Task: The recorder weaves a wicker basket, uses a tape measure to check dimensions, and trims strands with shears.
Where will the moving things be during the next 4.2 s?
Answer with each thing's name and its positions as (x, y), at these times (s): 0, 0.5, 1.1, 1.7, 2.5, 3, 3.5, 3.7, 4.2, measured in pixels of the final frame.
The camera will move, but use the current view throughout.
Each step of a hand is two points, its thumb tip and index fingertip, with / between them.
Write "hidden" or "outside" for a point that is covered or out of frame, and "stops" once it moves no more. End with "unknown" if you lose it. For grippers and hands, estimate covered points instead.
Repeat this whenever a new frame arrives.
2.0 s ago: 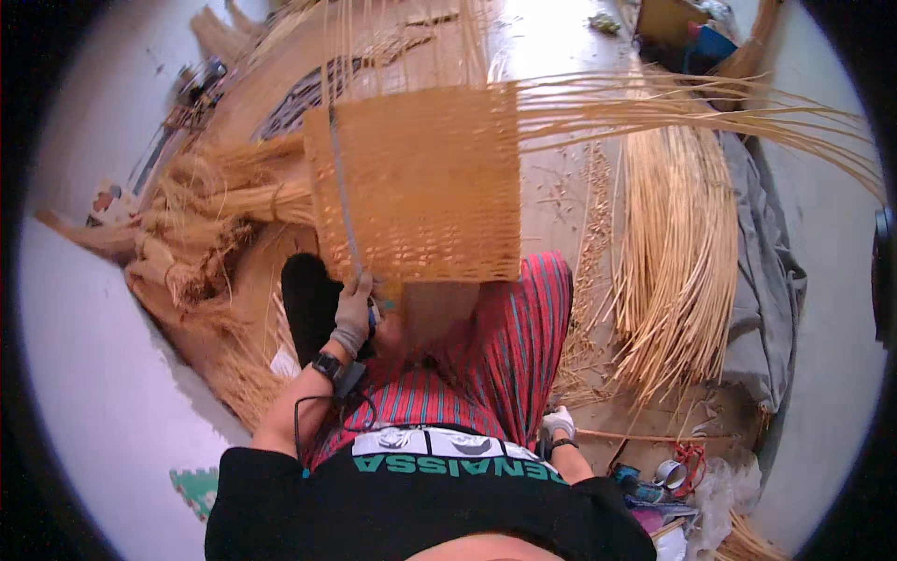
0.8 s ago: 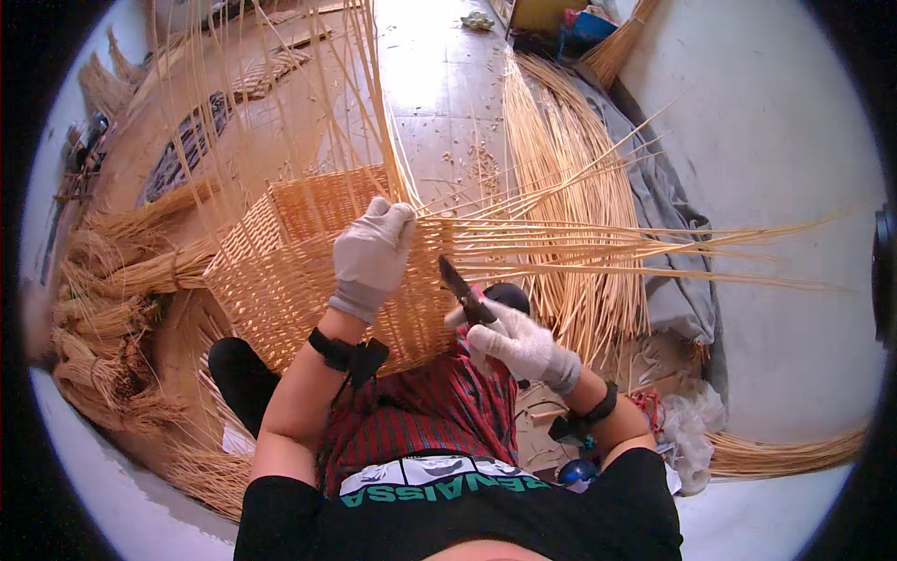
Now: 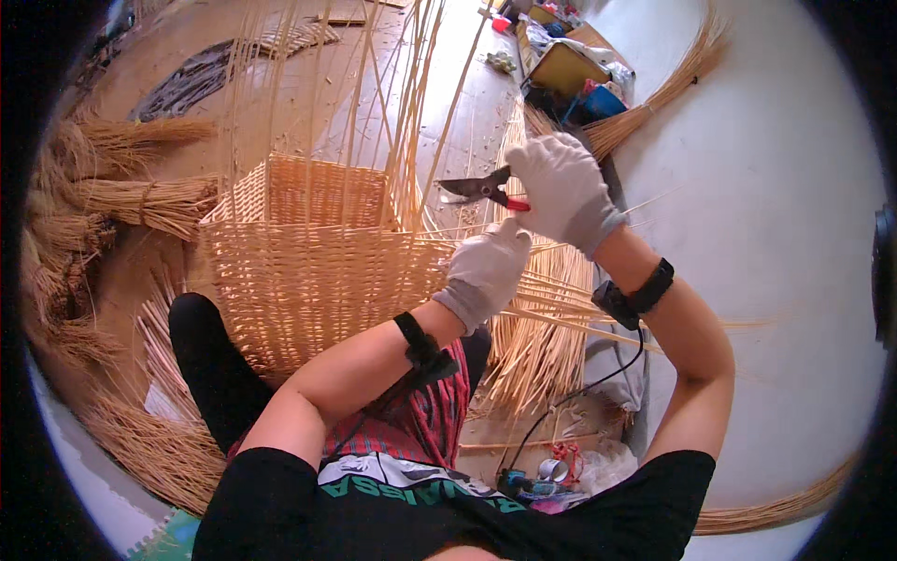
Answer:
red-handled pruning shears: (488, 188) (443, 208) (491, 216) (486, 216) (509, 226) (454, 412) hidden hidden hidden
blue tape measure: hidden hidden hidden hidden hidden hidden (163, 423) (235, 341) (452, 362)
left hand: (507, 259)/(511, 246) (506, 265)/(501, 260) (542, 256)/(542, 253) (528, 253)/(521, 250) (542, 257)/(538, 250) (132, 254)/(135, 238) (147, 386)/(153, 400) (237, 292)/(240, 292) (449, 280)/(461, 250)
right hand: (521, 201)/(512, 151) (468, 185)/(468, 180) (516, 189)/(517, 189) (501, 194)/(497, 191) (545, 231)/(530, 199) (446, 413)/(461, 414) (499, 340)/(505, 336) (468, 325)/(477, 303) (440, 355)/(450, 334)

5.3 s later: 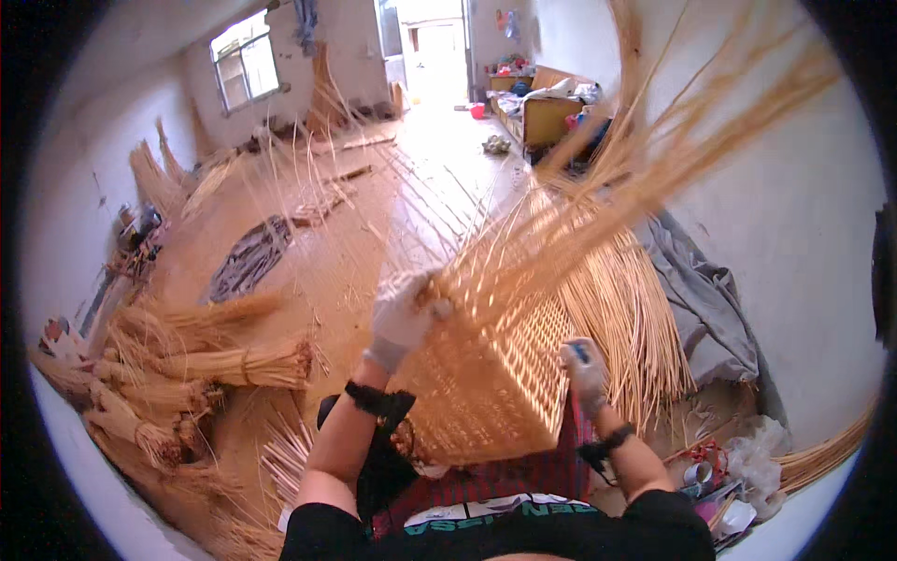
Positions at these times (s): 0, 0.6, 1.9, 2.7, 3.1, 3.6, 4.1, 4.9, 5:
rectangular wicker basket: (479, 365) (418, 348) (426, 370) (430, 379) (431, 385) (438, 372) (456, 382) (460, 406) (459, 406)
blue tape measure: (580, 353) (466, 355) (494, 275) (498, 282) (501, 288) (497, 277) (512, 274) stops
left hand: (434, 303)/(431, 272) (333, 357)/(311, 334) (321, 321)/(308, 341) (316, 329)/(310, 336) (311, 337)/(305, 341) (321, 339)/(323, 341) (322, 340)/(323, 331) (329, 359)/(334, 356) (329, 360)/(335, 357)
right hand: (567, 349)/(571, 345) (453, 351)/(451, 354) (483, 265)/(496, 269) (494, 272)/(488, 279) (498, 276)/(493, 284) (488, 264)/(493, 270) (502, 261)/(508, 268) stops

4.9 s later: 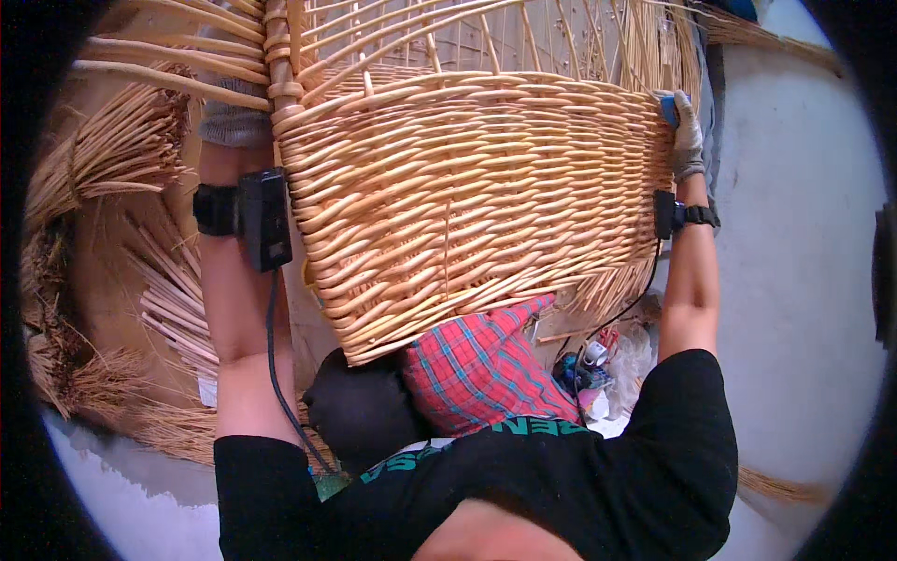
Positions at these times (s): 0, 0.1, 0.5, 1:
rectangular wicker basket: (469, 201) (468, 200) (483, 186) (500, 124)
blue tape measure: (669, 111) (669, 111) (665, 109) (637, 142)
left hand: (254, 98)/(266, 87) (254, 101)/(266, 90) (246, 85)/(260, 73) (330, 308)/(373, 265)
right hand: (677, 93)/(655, 93) (677, 94)/(656, 94) (674, 92)/(656, 90) (626, 122)/(622, 117)

